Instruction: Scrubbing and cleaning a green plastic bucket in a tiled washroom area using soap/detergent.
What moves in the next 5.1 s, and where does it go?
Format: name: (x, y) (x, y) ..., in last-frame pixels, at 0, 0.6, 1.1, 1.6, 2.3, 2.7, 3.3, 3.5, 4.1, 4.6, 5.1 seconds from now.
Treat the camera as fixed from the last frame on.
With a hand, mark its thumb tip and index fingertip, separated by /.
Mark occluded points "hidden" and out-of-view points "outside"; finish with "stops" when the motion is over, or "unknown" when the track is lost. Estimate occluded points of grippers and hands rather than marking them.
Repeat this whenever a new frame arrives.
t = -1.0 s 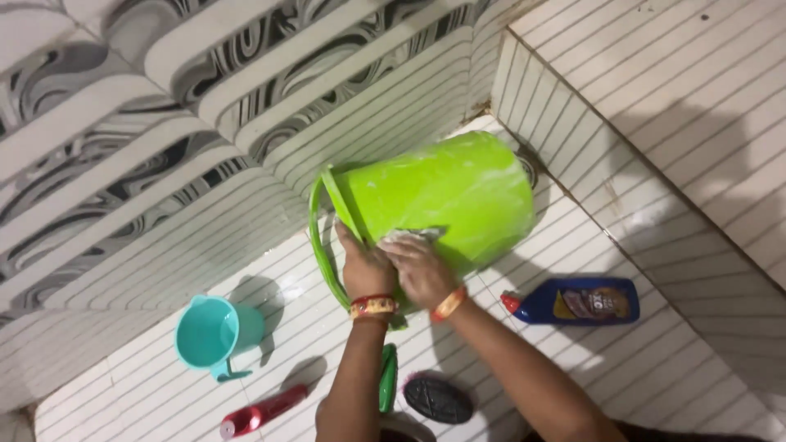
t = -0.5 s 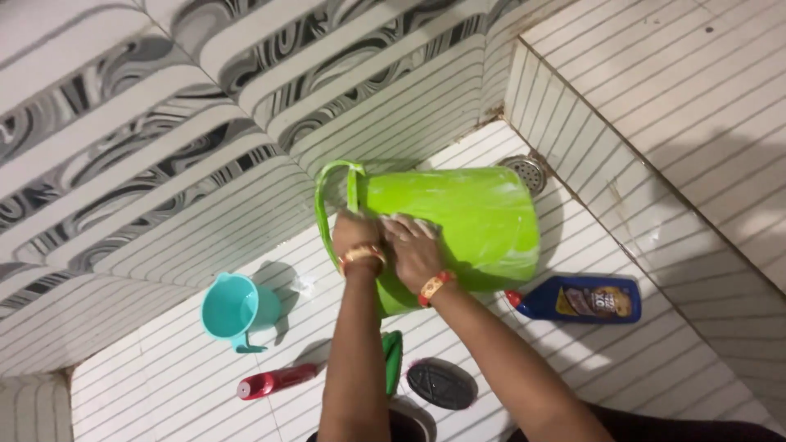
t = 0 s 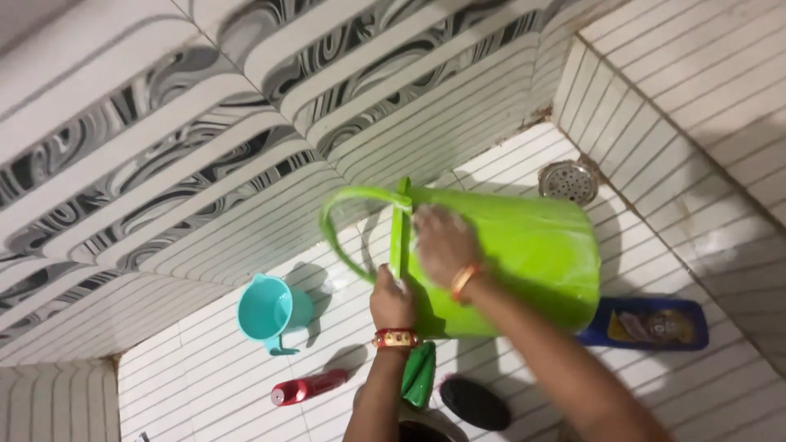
green plastic bucket: (491, 262) (495, 219) (462, 242) (445, 257) (452, 265) (458, 250) (483, 242) (531, 236) (474, 279) (439, 252) (454, 244)
soapy grey-green scrub pad: (440, 221) hidden hidden (497, 201) (408, 178) hidden hidden hidden (551, 230) (538, 202) (552, 245)
left hand: (402, 276)/(389, 267) (372, 273)/(376, 276) (407, 317)/(417, 313) (388, 244)/(361, 225) (381, 231)/(375, 223) (377, 262)/(387, 247) (392, 287)/(392, 286) (406, 266)/(410, 268) (442, 280)/(418, 270) (462, 296)/(445, 290) (469, 323)/(467, 320)
right hand: (421, 233)/(421, 210) (582, 182)/(554, 185) (535, 266)/(521, 261) (456, 217)/(456, 184) (406, 197)/(398, 187) (513, 210)/(507, 196) (544, 267)/(531, 258) (559, 269)/(550, 257) (550, 225)/(545, 219) (511, 227)/(520, 208) (551, 240)/(556, 224)

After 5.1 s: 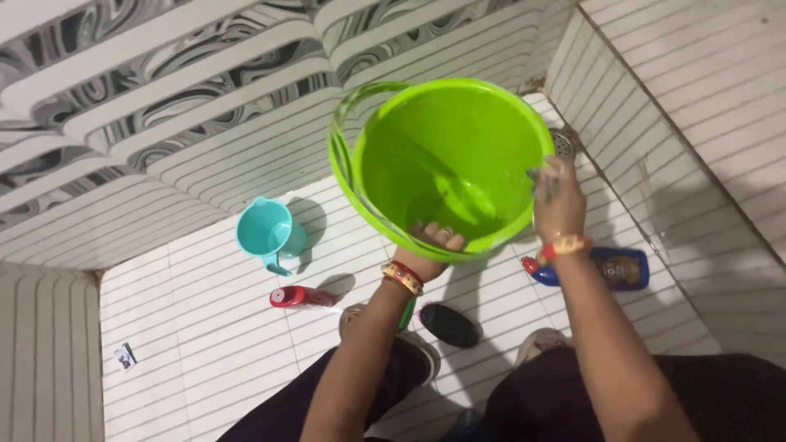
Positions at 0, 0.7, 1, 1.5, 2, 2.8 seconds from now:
green plastic bucket: (452, 169) (454, 167) (473, 160) (472, 151) (471, 152) (478, 128)
soapy grey-green scrub pad: (542, 179) (450, 239) (489, 224) (572, 175) (601, 144) hidden
left hand: (454, 245)/(452, 242) (430, 198)/(425, 180) (444, 171)/(489, 165) (549, 200)/(550, 173) (562, 218)/(564, 197) (409, 208)/(436, 207)
right hand: (542, 173)/(549, 160) (453, 252)/(455, 231) (484, 234)/(499, 209) (583, 176)/(580, 171) (607, 131)/(614, 127) (506, 227)/(490, 215)

